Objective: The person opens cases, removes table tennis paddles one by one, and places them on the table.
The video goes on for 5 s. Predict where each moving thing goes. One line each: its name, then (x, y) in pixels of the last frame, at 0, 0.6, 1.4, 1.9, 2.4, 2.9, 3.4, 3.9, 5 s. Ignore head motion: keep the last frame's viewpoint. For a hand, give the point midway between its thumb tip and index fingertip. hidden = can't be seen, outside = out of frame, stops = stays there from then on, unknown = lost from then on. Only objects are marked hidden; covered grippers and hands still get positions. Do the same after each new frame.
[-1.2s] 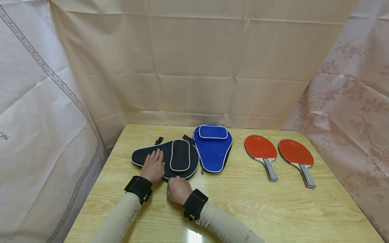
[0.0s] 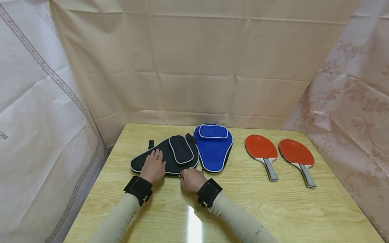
black zippered paddle case: (169, 156) (169, 152) (168, 152) (168, 152) (168, 152) (168, 152) (168, 152) (171, 158) (177, 162)
right hand: (183, 180) (188, 170) (183, 173) (170, 177) (163, 177) (164, 177) (164, 178) (180, 183) (199, 175)

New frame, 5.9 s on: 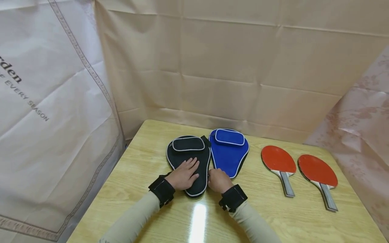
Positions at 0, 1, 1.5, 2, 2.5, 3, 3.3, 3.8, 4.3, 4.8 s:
right hand: (211, 179) (208, 198) (194, 205) (190, 204) (190, 205) (190, 206) (196, 199) (207, 171) (206, 169) (206, 168)

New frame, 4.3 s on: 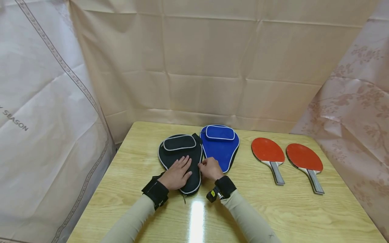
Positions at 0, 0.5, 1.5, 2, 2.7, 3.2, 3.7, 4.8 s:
black zippered paddle case: (182, 161) (182, 161) (180, 159) (177, 160) (171, 162) (166, 161) (165, 162) (163, 165)
right hand: (199, 167) (199, 166) (191, 160) (178, 162) (159, 172) (152, 175) (152, 175) (185, 158)

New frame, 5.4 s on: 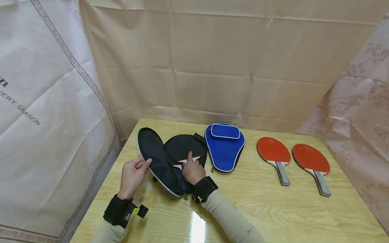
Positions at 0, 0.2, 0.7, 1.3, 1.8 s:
black paddle with purple handle: (184, 152) (184, 152) (184, 151) (192, 150) (214, 152)
right hand: (188, 157) (188, 156) (187, 156) (194, 156) (217, 159)

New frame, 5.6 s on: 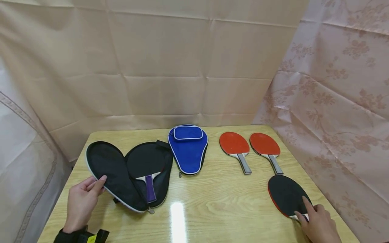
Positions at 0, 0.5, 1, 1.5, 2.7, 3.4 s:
black paddle with purple handle: (146, 165) (146, 165) (146, 165) (146, 165) (146, 163) (171, 156)
right hand: (297, 204) (226, 172) (156, 168) (146, 175) (151, 170) (176, 165)

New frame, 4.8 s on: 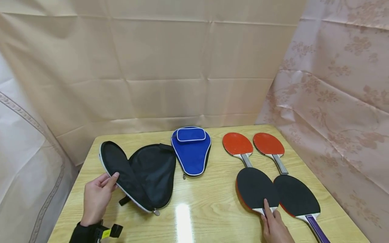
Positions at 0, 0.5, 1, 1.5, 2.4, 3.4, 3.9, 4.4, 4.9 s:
black paddle with purple handle: (259, 193) (266, 201) (265, 203) (263, 203) (261, 201) stops
right hand: (264, 208) (271, 216) (271, 218) (268, 217) (264, 215) (262, 210) (209, 170) (137, 173) (121, 189)

